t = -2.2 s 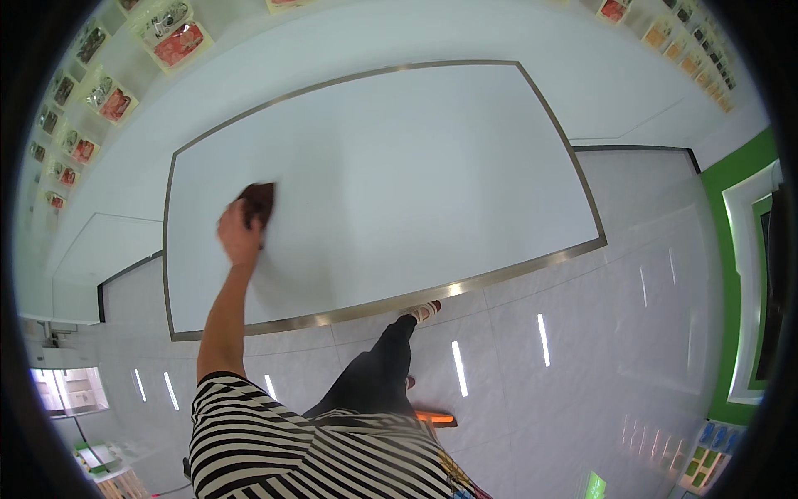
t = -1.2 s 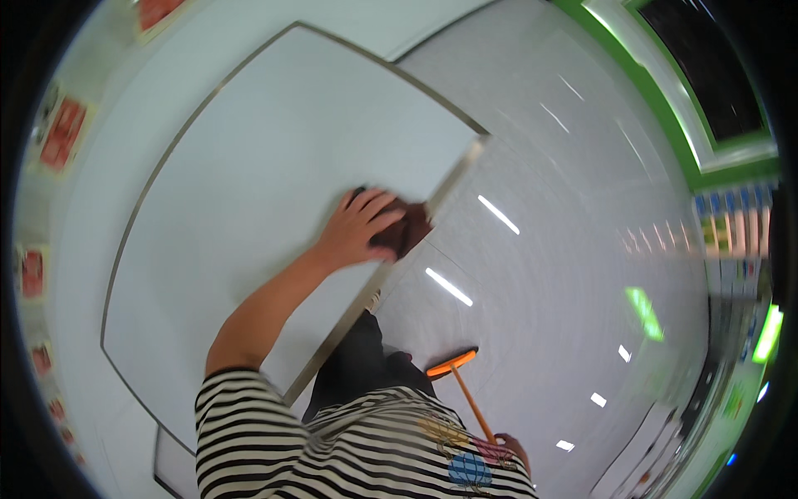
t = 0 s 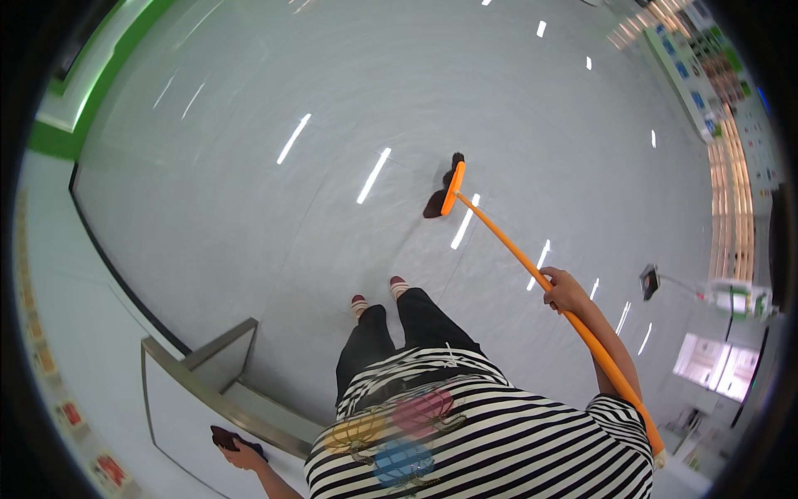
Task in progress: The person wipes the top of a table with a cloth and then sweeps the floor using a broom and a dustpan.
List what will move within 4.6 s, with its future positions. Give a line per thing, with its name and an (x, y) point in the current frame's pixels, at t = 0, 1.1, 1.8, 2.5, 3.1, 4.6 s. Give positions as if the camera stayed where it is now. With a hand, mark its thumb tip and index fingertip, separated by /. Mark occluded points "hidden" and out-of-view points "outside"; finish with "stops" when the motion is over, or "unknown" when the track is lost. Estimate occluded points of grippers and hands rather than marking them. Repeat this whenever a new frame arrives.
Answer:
orange broom: (526, 263) (504, 288) (545, 84) (533, 30) (555, 83) (623, 123)
left hand: (232, 440)/(219, 447) (558, 242)/(562, 230) outside outside outside (626, 66)/(626, 69)
right hand: (548, 301)/(542, 275) (481, 301)/(482, 305) (496, 84)/(490, 84) (509, 67)/(504, 69) (543, 128)/(540, 130) (609, 155)/(606, 156)

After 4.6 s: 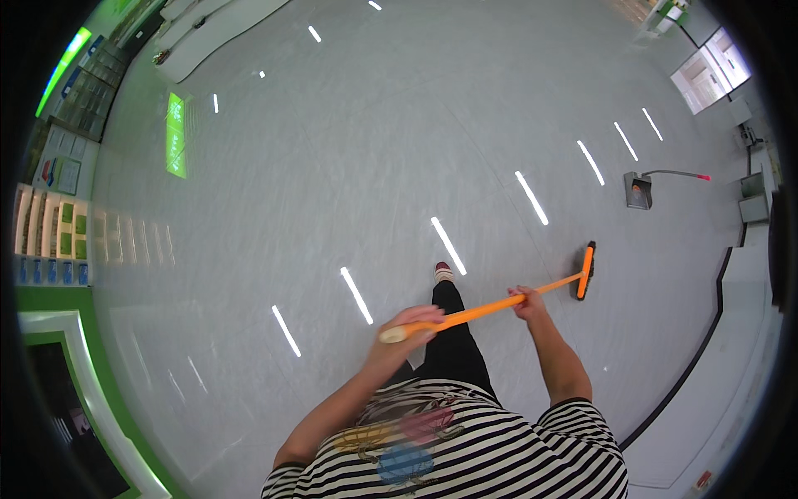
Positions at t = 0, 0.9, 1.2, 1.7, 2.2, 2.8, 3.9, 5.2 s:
orange broom: (496, 306) (294, 190) (441, 160) (348, 67) (272, 58) (388, 70) (365, 39) outside
right hand: (512, 287)/(510, 287) (279, 245)/(278, 251) (463, 167)/(462, 171) (361, 113)/(360, 118) (261, 98)/(261, 103) (421, 90)/(420, 93) (391, 56)/(392, 62) (296, 14)/(295, 18)

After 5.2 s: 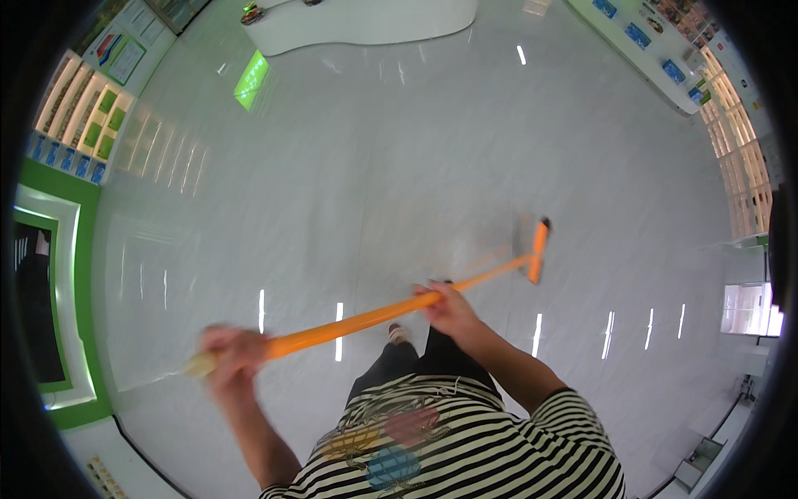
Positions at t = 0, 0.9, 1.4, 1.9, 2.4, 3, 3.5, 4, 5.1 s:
orange broom: (409, 304) (315, 112) (383, 106) (513, 111) (353, 3) (416, 39) (351, 6) outside (262, 9)
left hand: (233, 360)/(233, 348) (254, 26)/(254, 39) (223, 98)/(227, 96) (484, 51)/(484, 50) outside (353, 9)/(353, 8) outside outside outside
right hand: (431, 283)/(426, 287) (296, 158)/(298, 162) (400, 136)/(395, 139) (528, 147)/(528, 148) (331, 47)/(333, 49) (439, 68)/(437, 71) (358, 41)/(357, 47) (287, 27)/(289, 27) (270, 32)/(270, 34)

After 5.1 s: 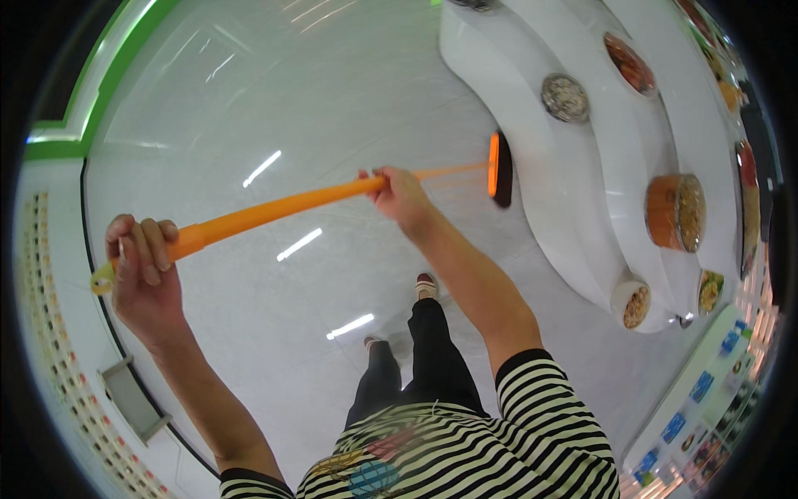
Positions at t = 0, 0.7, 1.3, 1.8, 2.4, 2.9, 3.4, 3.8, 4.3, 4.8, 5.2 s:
orange broom: (355, 188) (273, 328) (259, 349) (147, 367) (277, 245) (113, 163) (237, 132) (283, 48) (167, 4) (207, 47) (141, 99)
left hand: (126, 245)/(136, 215) (155, 492)/(156, 486) (167, 407)/(164, 397) (138, 492)/(146, 493) (166, 264)/(168, 253) (26, 255)/(31, 247) (138, 129)/(148, 121) (200, 14)/(207, 8) unknown
right hand: (378, 170)/(377, 172) (263, 331)/(262, 336) (328, 303)/(329, 307) (179, 330)/(181, 335) (352, 226)/(351, 226) (145, 171)/(148, 173) (299, 151)/(299, 149) (339, 84)/(339, 84) (183, 30)/(184, 33) (262, 61)/(262, 65) (189, 113)/(192, 115)

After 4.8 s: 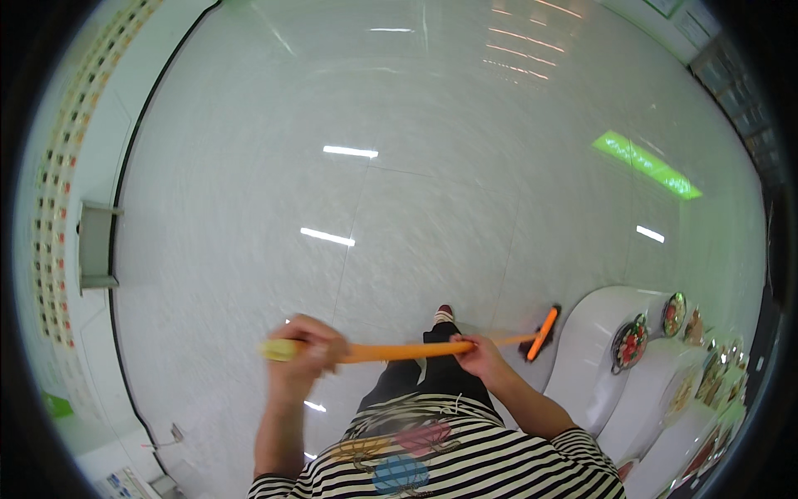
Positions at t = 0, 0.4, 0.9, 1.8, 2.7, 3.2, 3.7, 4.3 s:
orange broom: (443, 349) (321, 351) (301, 278) (327, 383) (222, 285) (204, 289) (157, 242) (176, 289)
left hand: (316, 346)/(317, 340) (217, 476)/(216, 468) (274, 455)/(246, 435) (307, 458)/(295, 452) (254, 378)/(245, 370) (221, 383)/(215, 377) (203, 364)/(197, 360) (189, 344)/(186, 342)
right hand: (463, 334)/(459, 333) (355, 313)/(356, 314) (276, 274)/(284, 273) (327, 402)/(326, 402) (224, 282)/(225, 282) (202, 286)/(207, 289) (152, 238)/(157, 236) (176, 298)/(180, 303)

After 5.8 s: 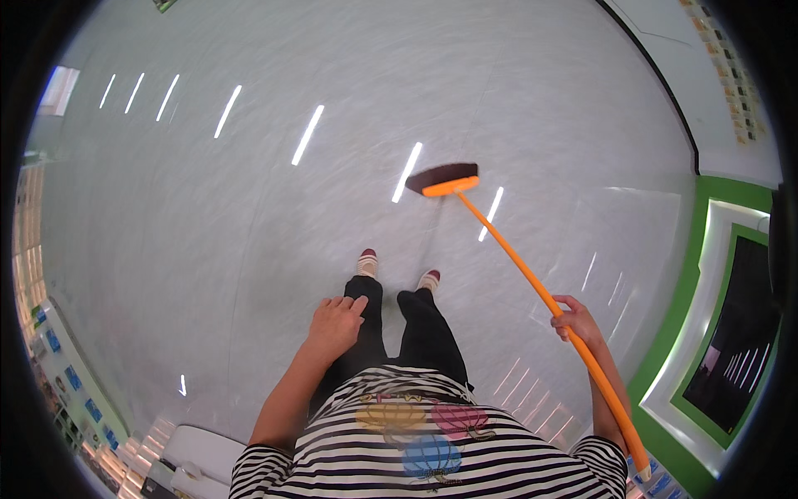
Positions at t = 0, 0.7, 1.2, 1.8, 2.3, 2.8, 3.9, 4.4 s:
orange broom: (552, 306) (463, 278) (584, 306) (572, 212) (596, 325) (601, 270) (601, 255) (568, 123)
left hand: (355, 318)/(359, 300) (371, 312)/(373, 292) (420, 281)/(424, 264) (428, 285)/(433, 266) (460, 269)/(467, 253) (447, 268)/(453, 252) (389, 255)/(389, 238) (329, 138)/(328, 125)
right hand: (555, 320)/(551, 299) (472, 295)/(456, 270) (590, 326)/(584, 305) (571, 207)/(565, 193) (601, 342)/(598, 326) (604, 277)/(601, 270) (610, 274)/(604, 258) (599, 145)/(597, 142)

